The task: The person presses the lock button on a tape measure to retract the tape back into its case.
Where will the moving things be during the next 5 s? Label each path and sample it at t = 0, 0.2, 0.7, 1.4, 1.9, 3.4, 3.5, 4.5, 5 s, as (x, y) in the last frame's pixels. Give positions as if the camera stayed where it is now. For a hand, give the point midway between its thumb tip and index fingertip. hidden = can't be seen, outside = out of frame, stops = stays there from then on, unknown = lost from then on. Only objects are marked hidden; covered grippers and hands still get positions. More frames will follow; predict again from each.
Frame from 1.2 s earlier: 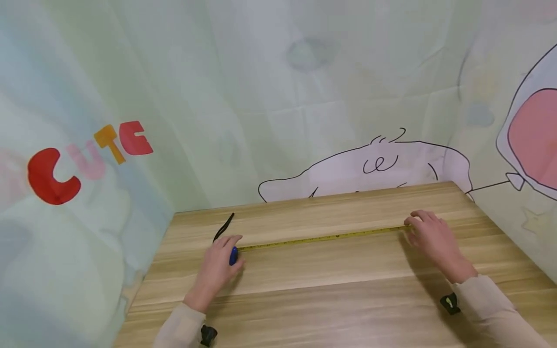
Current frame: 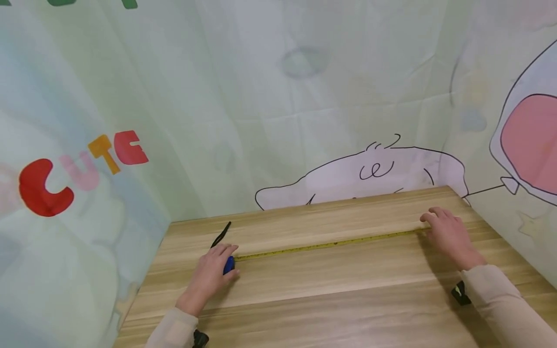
right hand: (411, 226) (414, 225) (426, 228) (430, 230) (434, 230) stops

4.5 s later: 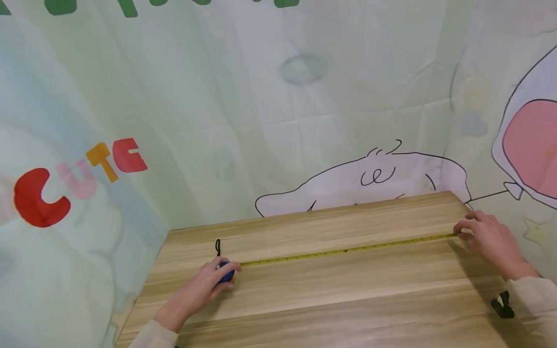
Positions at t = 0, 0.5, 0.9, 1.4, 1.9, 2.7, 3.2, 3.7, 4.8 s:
blue tape measure: (225, 272) (221, 273) (220, 273) (228, 274) (239, 271) (252, 267) (253, 264) (257, 264) (276, 258)
left hand: (228, 275) (220, 269) (221, 269) (229, 271) (239, 266) (252, 263) (254, 260) (256, 263) (277, 254)
right hand: (444, 234) (442, 234) (441, 232) (422, 232) (411, 231) (392, 236) (380, 234) (373, 236) (345, 238)

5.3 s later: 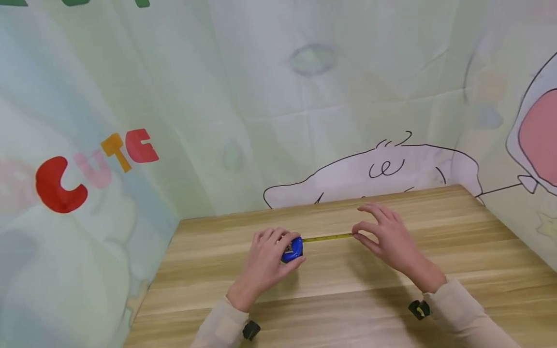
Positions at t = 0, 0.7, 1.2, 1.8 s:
blue tape measure: (292, 249) (300, 251) (305, 253) (312, 253)
left hand: (292, 246) (300, 249) (305, 251) (311, 253)
right hand: (343, 234) (328, 240) (320, 244) (315, 246)

